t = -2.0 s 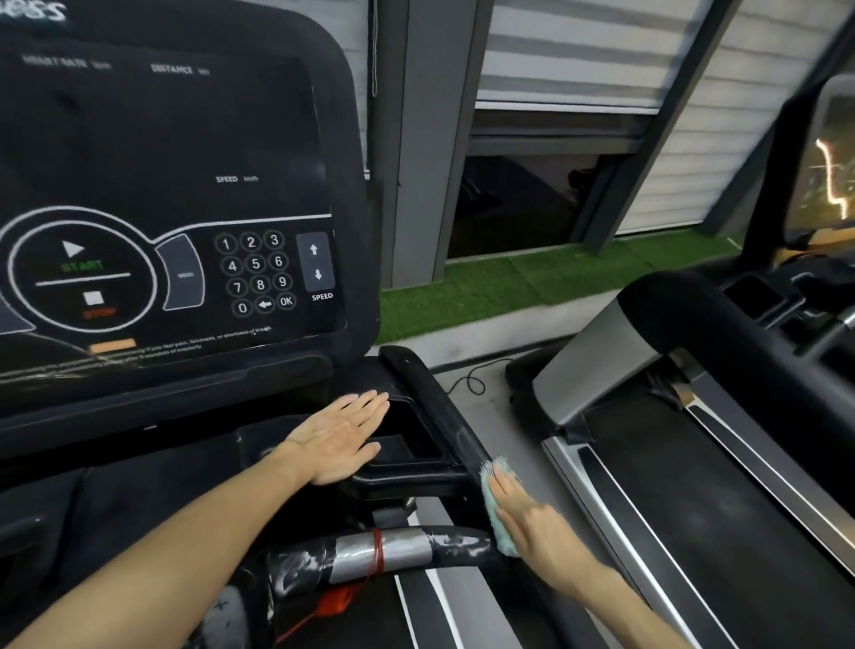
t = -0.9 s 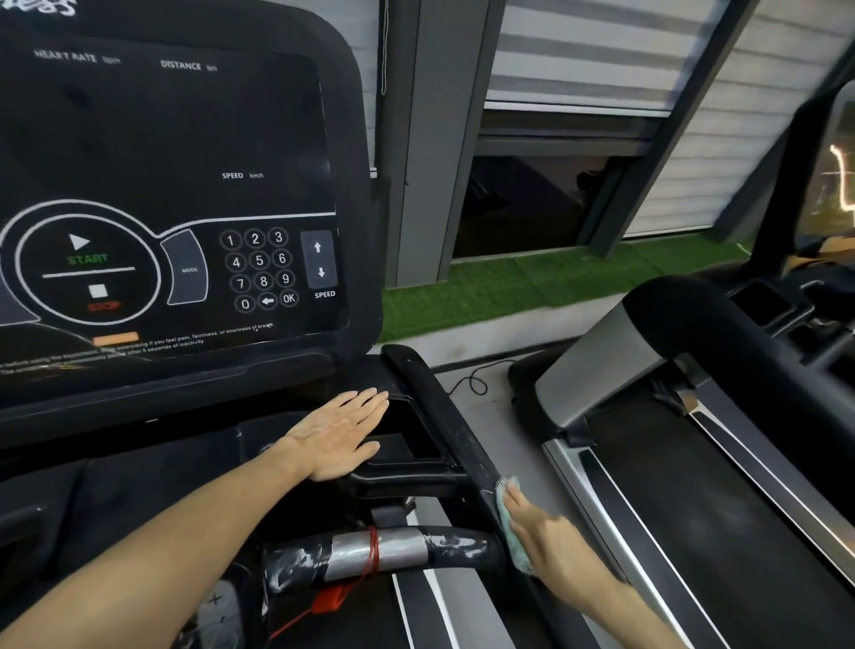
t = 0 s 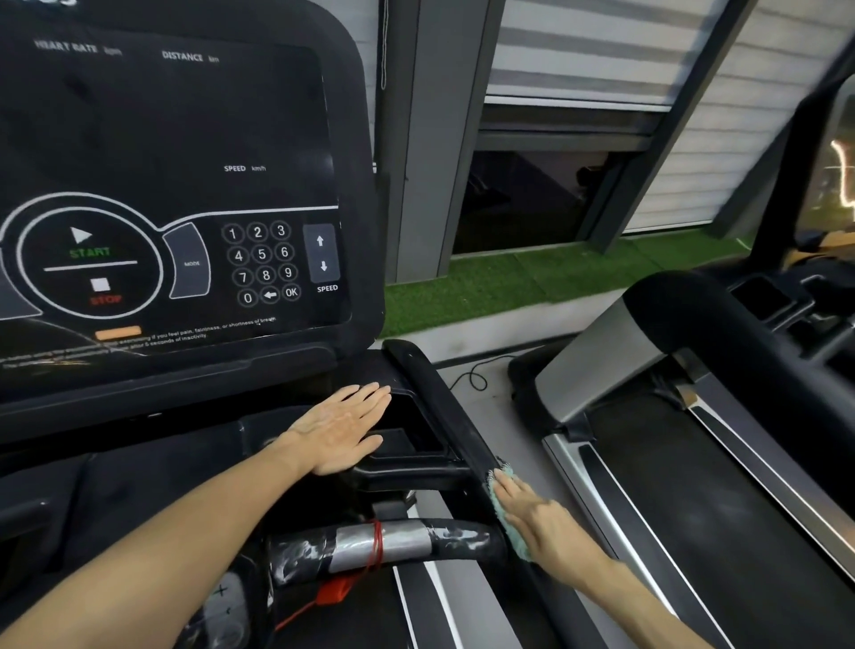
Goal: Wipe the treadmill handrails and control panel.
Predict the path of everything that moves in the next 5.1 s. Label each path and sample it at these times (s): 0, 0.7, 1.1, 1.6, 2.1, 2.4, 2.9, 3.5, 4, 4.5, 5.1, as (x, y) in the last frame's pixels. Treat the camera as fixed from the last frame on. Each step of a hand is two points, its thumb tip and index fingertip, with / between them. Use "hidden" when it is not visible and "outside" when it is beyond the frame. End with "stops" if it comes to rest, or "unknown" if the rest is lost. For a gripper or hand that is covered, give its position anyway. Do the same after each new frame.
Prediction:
green cleaning cloth: (505, 515) (449, 422) (460, 437) (422, 398) (412, 388) (402, 431) (405, 454) (412, 456) (419, 449) (390, 446) (416, 451)
left hand: (382, 434)/(394, 387) (381, 433)/(391, 388) (382, 429)/(391, 382) (382, 428)/(391, 380) (379, 428)/(386, 379) (377, 425)/(385, 379) (362, 413)/(380, 376) (341, 436)/(356, 395) stops
right hand: (503, 506)/(488, 473) (452, 415)/(445, 392) (450, 424)/(451, 409) (428, 386)/(415, 366) (415, 392)/(392, 374) (400, 434)/(384, 417) (403, 441)/(408, 453) (390, 444)/(390, 455) (388, 453)/(383, 466) (380, 425)/(375, 433) (390, 458)/(383, 465)

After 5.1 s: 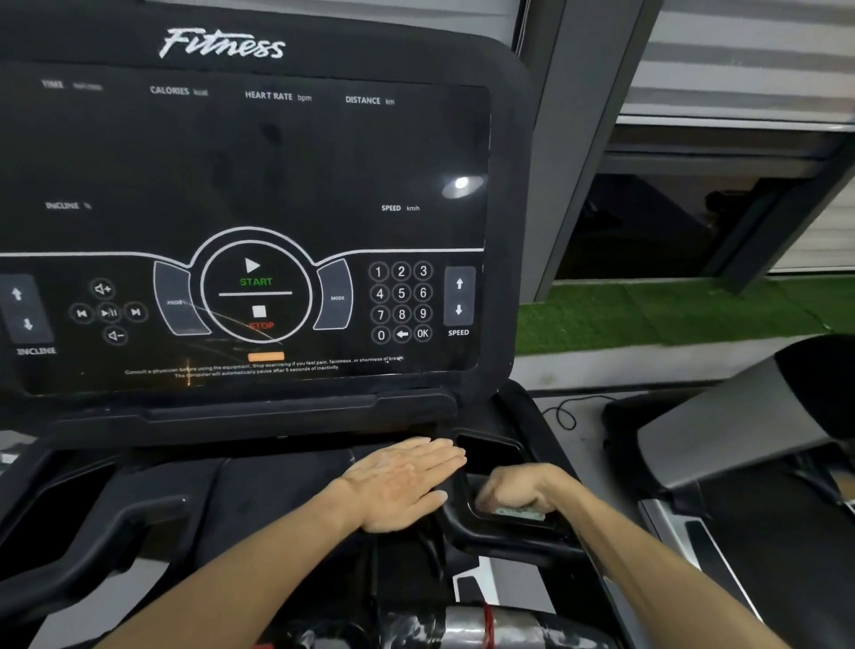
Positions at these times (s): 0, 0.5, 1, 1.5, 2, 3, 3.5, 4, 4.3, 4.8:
green cleaning cloth: (518, 513) (516, 509) (546, 415) (408, 340) (147, 354) outside outside outside outside (64, 544)
left hand: (448, 488)/(467, 444) (448, 485)/(467, 443) (516, 410)/(515, 400) (379, 335)/(365, 276) (95, 295)/(123, 285) outside outside outside outside (60, 553)/(91, 530)
right hand: (489, 514)/(480, 519) (517, 498)/(496, 506) (559, 375)/(517, 366) (452, 357)/(437, 270) (189, 372)/(184, 341) (44, 386)/outside outside outside (53, 497)/(60, 465) (119, 518)/(92, 482)

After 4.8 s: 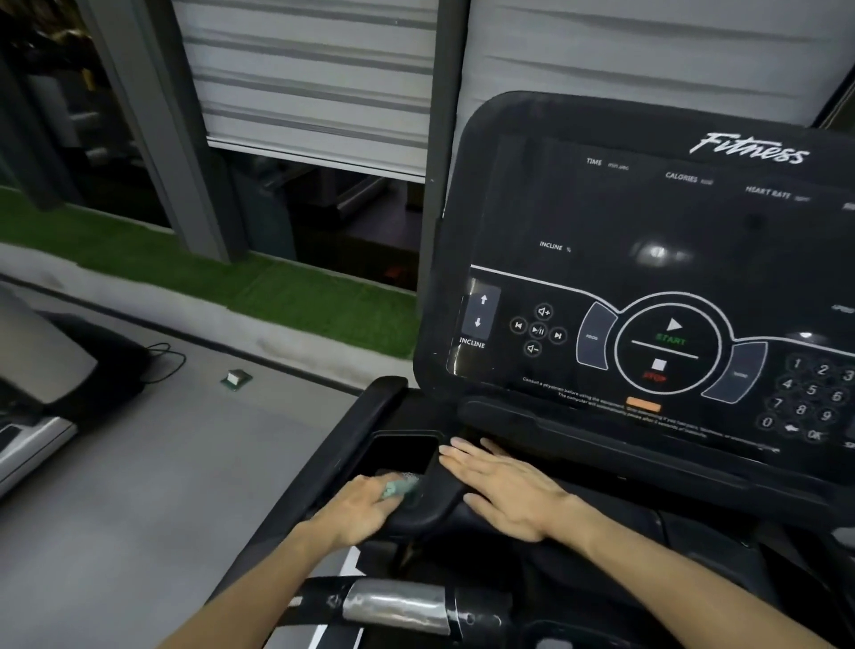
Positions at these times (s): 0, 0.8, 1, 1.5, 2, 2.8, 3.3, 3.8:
green cleaning cloth: (398, 487) (402, 499) (396, 500) (380, 497) (393, 497) (414, 483) (417, 484) (411, 480)
left hand: (400, 494)/(412, 483) (409, 490)/(389, 510) (406, 491)/(393, 513) (384, 487)/(373, 502) (398, 487)/(378, 507) (426, 467)/(435, 480) (419, 489)/(416, 475) (406, 487)/(414, 492)

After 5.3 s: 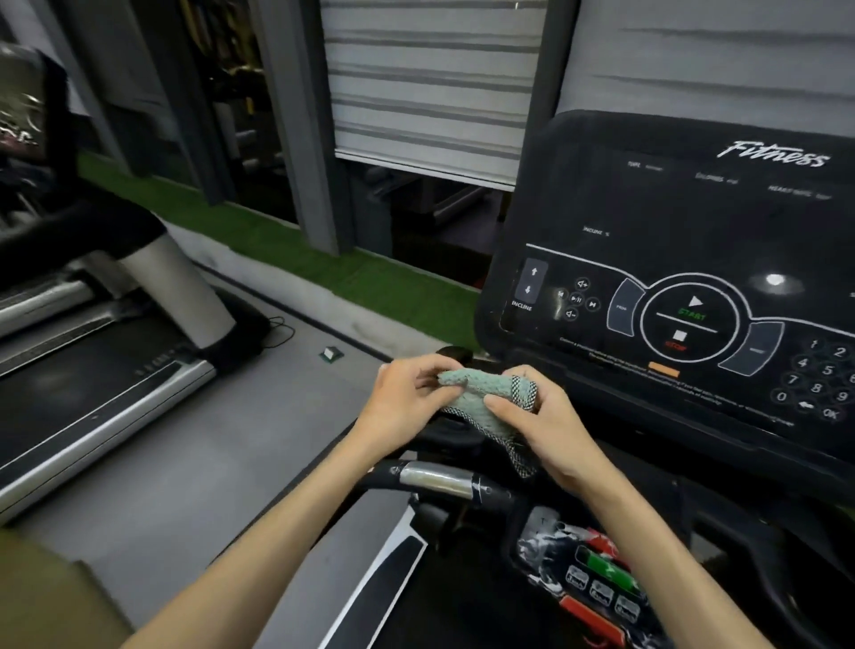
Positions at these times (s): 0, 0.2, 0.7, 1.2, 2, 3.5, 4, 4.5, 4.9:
green cleaning cloth: (486, 405) (461, 429) (448, 444) (477, 467) (409, 462) (390, 449) (393, 446) (382, 449) (383, 452)
left hand: (459, 394)/(468, 377) (429, 419)/(441, 405) (325, 496)/(333, 460) (317, 492)/(327, 465) (315, 494)/(328, 459) (314, 495)/(328, 456) (314, 502)/(324, 457) (304, 503)/(321, 456) (303, 505)/(320, 455)
right hand: (484, 400)/(490, 391) (464, 424)/(456, 405) (457, 444)/(438, 437) (492, 499)/(481, 461) (417, 508)/(422, 459) (370, 498)/(376, 450) (373, 506)/(375, 456) (360, 504)/(366, 459) (373, 509)/(384, 460)

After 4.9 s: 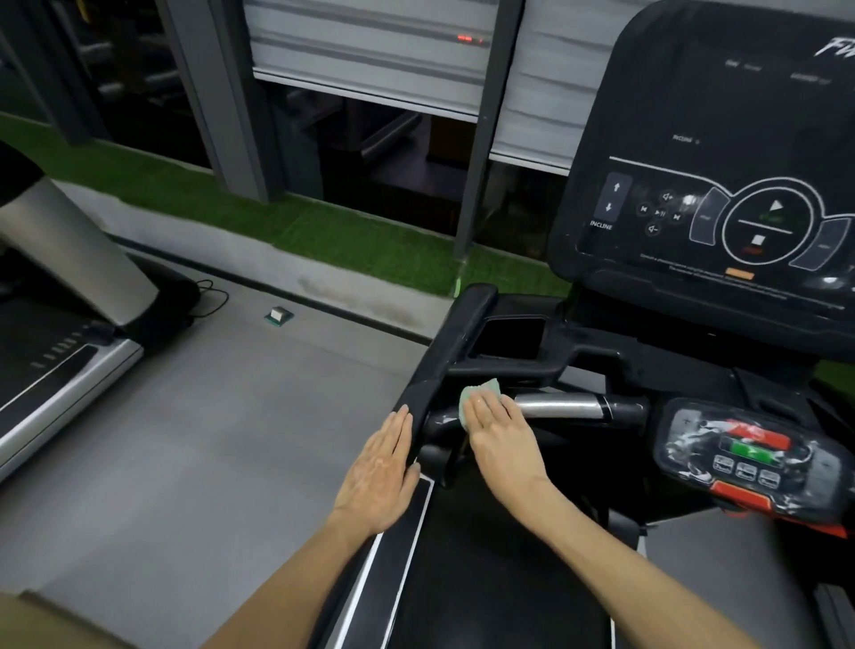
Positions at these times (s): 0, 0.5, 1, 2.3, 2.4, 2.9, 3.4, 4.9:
green cleaning cloth: (476, 393) (463, 404) (465, 400) (485, 394) (536, 396) (484, 391) (618, 395) (618, 396)
right hand: (480, 451)/(479, 402) (485, 475)/(469, 430) (485, 459)/(470, 419) (505, 450)/(481, 408) (558, 434)/(532, 400) (481, 444)/(465, 407) (629, 444)/(609, 397) (626, 442)/(607, 401)

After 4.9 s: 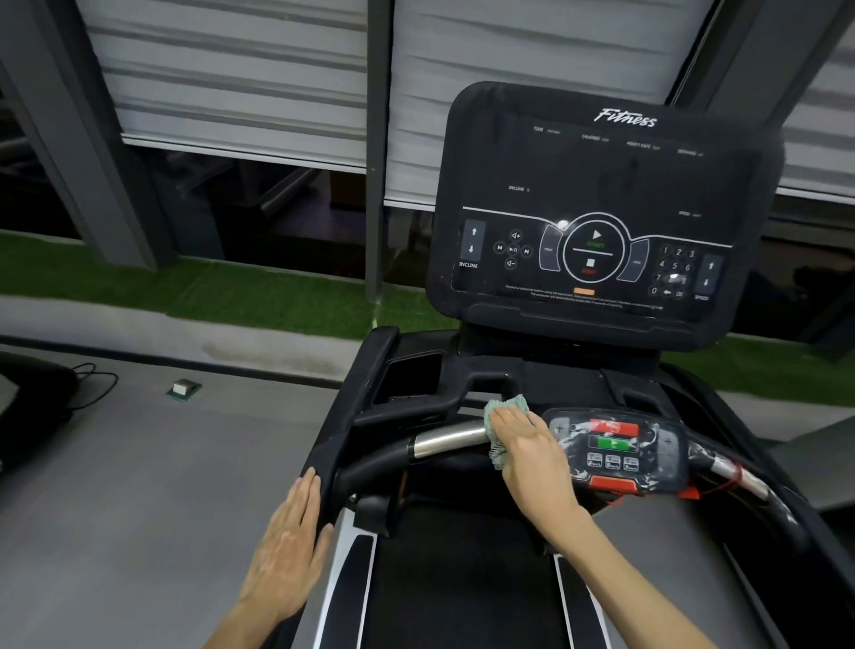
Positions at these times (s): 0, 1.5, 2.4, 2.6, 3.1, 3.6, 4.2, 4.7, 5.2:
green cleaning cloth: (501, 418) (717, 383) (694, 388) (702, 402) (720, 369) (682, 397) (670, 385) (656, 381) (647, 406)
left hand: (329, 521)/(310, 474) (714, 339)/(706, 355) (644, 316)/(672, 352) (676, 345)/(681, 336) (689, 370)/(685, 285) (668, 381)/(679, 339) (656, 335)/(655, 343) (630, 384)/(631, 358) (581, 382)/(622, 393)
right hand: (515, 459)/(492, 425) (745, 372)/(705, 374) (774, 337)/(706, 358) (729, 360)/(719, 343) (757, 351)/(742, 285) (709, 381)/(706, 356) (695, 375)/(676, 362) (684, 377)/(663, 359) (694, 390)/(674, 408)

